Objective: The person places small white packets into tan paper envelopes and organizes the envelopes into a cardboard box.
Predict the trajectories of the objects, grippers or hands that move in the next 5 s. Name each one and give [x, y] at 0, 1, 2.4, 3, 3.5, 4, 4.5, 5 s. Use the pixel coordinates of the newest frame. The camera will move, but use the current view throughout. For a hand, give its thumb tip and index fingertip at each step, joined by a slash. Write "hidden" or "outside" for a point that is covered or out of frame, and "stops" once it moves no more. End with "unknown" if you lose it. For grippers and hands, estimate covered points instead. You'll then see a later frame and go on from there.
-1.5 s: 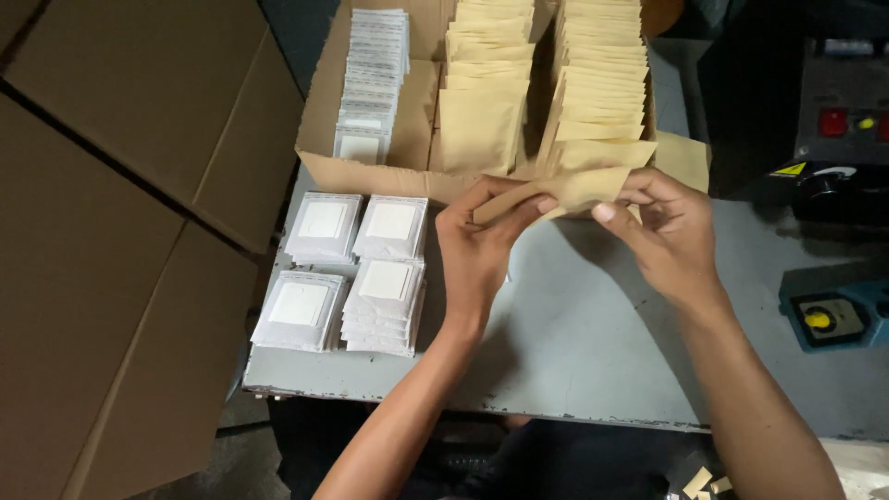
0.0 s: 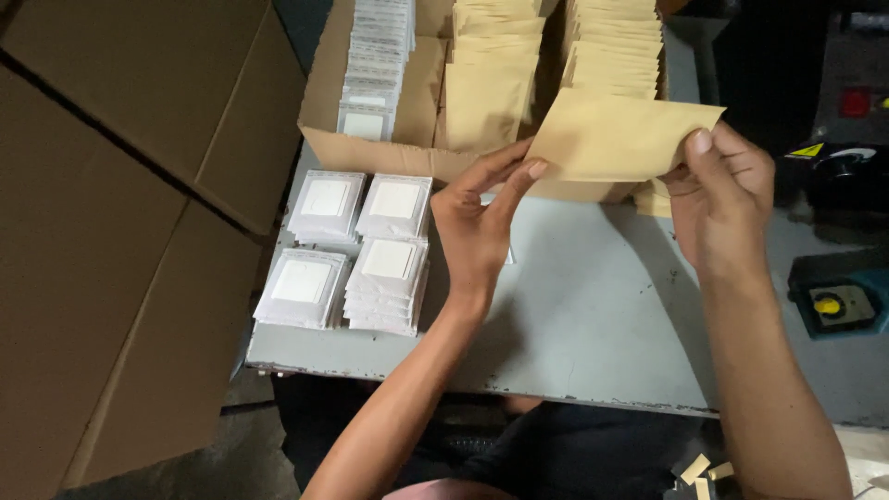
tan paper envelope: [622, 137] [495, 203] [387, 200] [474, 202] [481, 214] [479, 215] [488, 213] [584, 181]
small white packet: [388, 262] [388, 262] [565, 196] [574, 222] [555, 220] [542, 226] hidden hidden
left hand: [540, 166]/[537, 148] [534, 225]/[429, 154] [400, 197]/[326, 170] [457, 200]/[407, 184] [477, 203]/[420, 194] [479, 206]/[414, 193] [482, 202]/[422, 191] [553, 241]/[524, 200]
right hand: [695, 137]/[666, 113] [541, 256]/[538, 217] [570, 203]/[585, 172] [559, 212]/[579, 207] [548, 216]/[581, 191] [552, 217]/[555, 208] [534, 245]/[528, 212] [592, 199]/[595, 181]

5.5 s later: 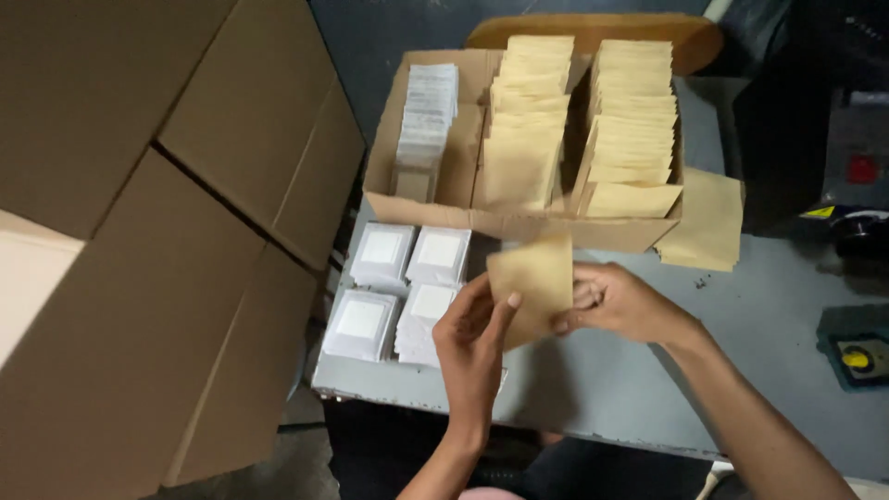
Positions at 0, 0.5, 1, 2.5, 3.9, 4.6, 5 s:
tan paper envelope: [532, 287] [554, 309] [543, 322] [509, 186] [516, 175] stops
tan paper envelope: [706, 217] [706, 217] [706, 217] [706, 217] [706, 217] [705, 210] [764, 188]
left hand: [516, 295]/[509, 274] [553, 298]/[539, 295] [523, 279]/[525, 293] [489, 184]/[480, 177] [558, 232]/[554, 206] [568, 247]/[554, 202] [571, 246]/[556, 199]
right hand: [554, 333]/[530, 290] [557, 299]/[567, 289] [584, 289]/[566, 295] [551, 173]/[549, 156] [660, 264]/[678, 227] [689, 253]/[688, 238] [781, 219]/[809, 220]

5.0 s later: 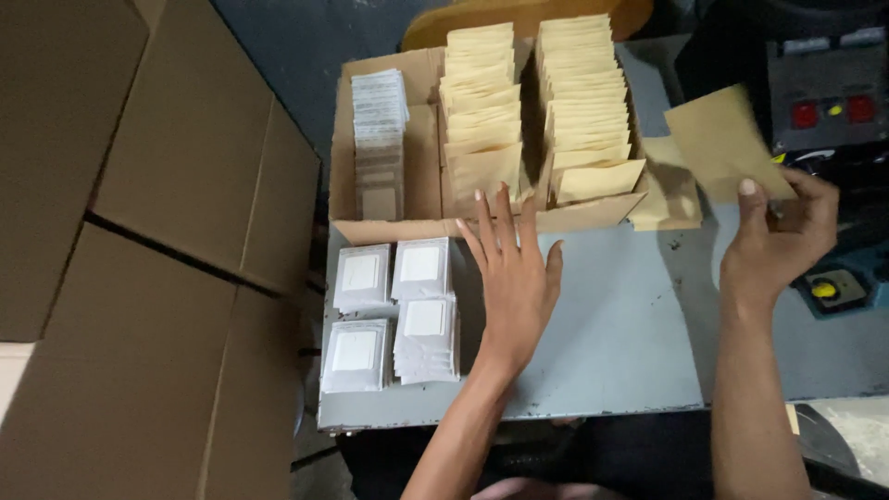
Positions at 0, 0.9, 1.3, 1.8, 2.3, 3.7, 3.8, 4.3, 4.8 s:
tan paper envelope: [725, 144] [587, 202] [582, 214] [558, 213] [552, 221] [559, 217] [555, 222] [567, 212] [559, 228]
left hand: [556, 239]/[533, 196] [512, 231]/[512, 228] [521, 232]/[484, 199] [512, 226]/[507, 244] [506, 232]/[505, 237] [513, 237]/[510, 231] [510, 237]/[505, 233] [502, 235]/[502, 228] [492, 238]/[496, 233]
right hand: [750, 177]/[776, 174] [611, 199]/[624, 189] [628, 203]/[636, 209] [605, 204]/[625, 175] [598, 211]/[626, 182] [598, 225]/[594, 222] [603, 217]/[596, 223] [619, 205]/[596, 200] [614, 209]/[594, 211]

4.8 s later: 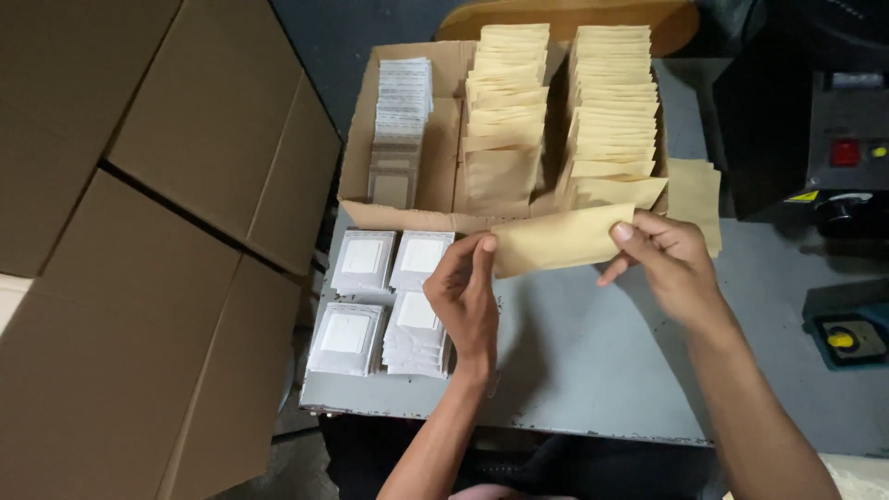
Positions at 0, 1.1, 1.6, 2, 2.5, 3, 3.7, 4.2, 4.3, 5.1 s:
tan paper envelope: [561, 240] [527, 235] [500, 263] [499, 271] [398, 311] [263, 362] [275, 350] [357, 315] [368, 311] [400, 312]
small white packet: [418, 312] [418, 312] [418, 312] [418, 312] [411, 320] [403, 327] [458, 264] [520, 243] [508, 255] [496, 278]
left hand: [490, 240]/[495, 236] [537, 284]/[447, 216] [518, 287]/[433, 230] [520, 297]/[435, 235] [416, 333]/[328, 284] [259, 389]/[208, 355] [258, 373]/[227, 342] [321, 322]/[301, 296] [339, 318]/[315, 294] [401, 318]/[329, 300]
right hand: [622, 228]/[601, 227] [563, 282]/[566, 243] [533, 313]/[524, 277] [529, 315]/[523, 279] [515, 334]/[512, 318] [389, 379]/[382, 349] [462, 274]/[462, 263] [506, 267]/[525, 246] [487, 280]/[508, 260] [461, 295]/[469, 288]

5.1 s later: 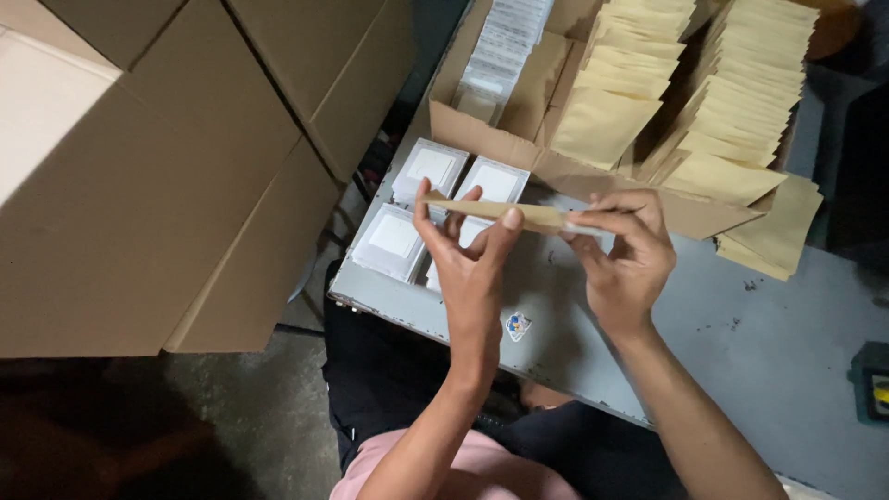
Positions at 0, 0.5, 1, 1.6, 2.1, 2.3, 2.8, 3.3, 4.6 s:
tan paper envelope: [500, 214] [496, 209] [503, 212] [524, 212] [608, 208] [542, 255] [507, 221] [644, 130] [602, 129]
left hand: [516, 213]/[419, 186] [501, 200]/[426, 190] [511, 205]/[430, 192] [505, 192]/[462, 186] [568, 222]/[542, 179] [530, 219]/[528, 208] [460, 183]/[480, 177] [597, 128]/[604, 119] [554, 113]/[566, 78]
right hand: [560, 221]/[573, 215] [568, 224]/[578, 204] [579, 229]/[602, 206] [597, 245]/[629, 195] [636, 190]/[628, 168] [554, 257]/[555, 236] [552, 251]/[542, 229] [652, 153]/[683, 136] [638, 118]/[665, 99]

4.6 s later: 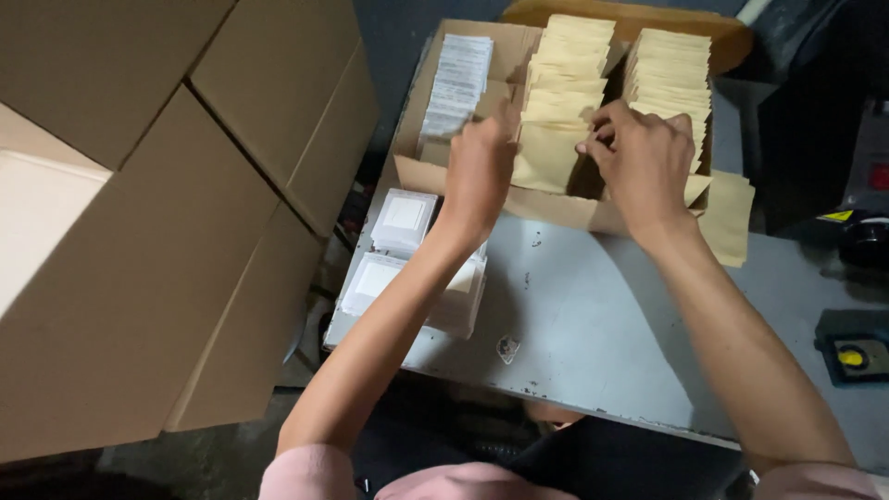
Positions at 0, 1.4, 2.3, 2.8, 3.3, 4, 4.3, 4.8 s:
tan paper envelope: [725, 215] [725, 215] [727, 198] [821, 133] [644, 197] [642, 208] [627, 203] [614, 205]
left hand: [505, 150]/[509, 121] [606, 202]/[609, 181] [612, 216]/[607, 182] [629, 212]/[612, 171] [607, 196]/[598, 198] [603, 201]/[562, 137] [586, 189]/[588, 195] [580, 186]/[586, 195]
right hand: [577, 144]/[596, 126] [719, 241]/[716, 217] [753, 213]/[739, 211] [855, 165]/outside [687, 213]/[699, 181] [712, 206]/[711, 210] [679, 206]/[709, 178] [669, 206]/[695, 173]

